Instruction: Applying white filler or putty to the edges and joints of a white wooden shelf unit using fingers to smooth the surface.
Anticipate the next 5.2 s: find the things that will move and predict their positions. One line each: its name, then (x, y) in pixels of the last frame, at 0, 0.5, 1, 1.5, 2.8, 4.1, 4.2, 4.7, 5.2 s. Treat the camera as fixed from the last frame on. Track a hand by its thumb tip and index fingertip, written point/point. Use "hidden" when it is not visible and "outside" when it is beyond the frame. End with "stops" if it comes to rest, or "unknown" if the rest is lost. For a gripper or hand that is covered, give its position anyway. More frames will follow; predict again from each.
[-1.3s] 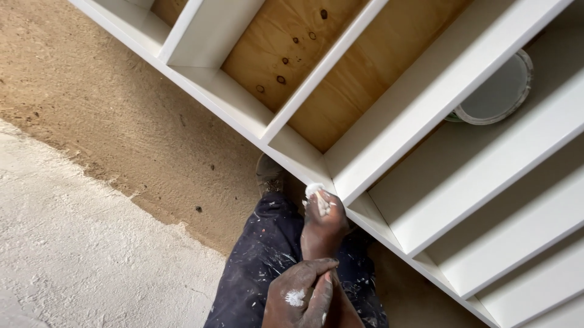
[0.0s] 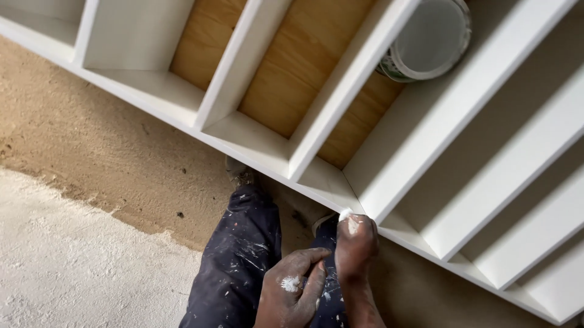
white-stained cloth wad: (349, 220) (401, 247) (461, 277) (405, 264) (417, 170) (443, 155) (452, 170) (497, 319) hidden
open paint can with handle: (425, 40) (425, 40) (425, 40) (425, 40) (425, 40) (431, 46) (436, 57) (468, 213) hidden
left hand: (322, 264)/(331, 254) (382, 287)/(386, 277) (452, 317)/(452, 309) (451, 318)/(452, 309) (359, 174)/(366, 181) (399, 83)/(393, 78) (396, 99)/(394, 91) (380, 253)/(383, 224) unknown
right hand: (347, 220)/(354, 220) (401, 245)/(406, 248) (464, 276)/(468, 279) (412, 261)/(408, 257) (422, 162)/(419, 171) (463, 166)/(443, 151) (472, 184)/(452, 166) outside/(499, 284) unknown

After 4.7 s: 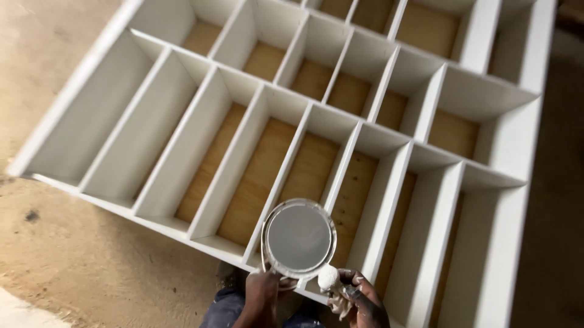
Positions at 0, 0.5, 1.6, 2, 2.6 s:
white-stained cloth wad: (333, 288) outside outside outside outside
open paint can with handle: (299, 238) outside outside outside outside
left hand: (279, 275)/(283, 262) outside outside outside outside
right hand: (347, 285)/(335, 273) outside outside outside outside

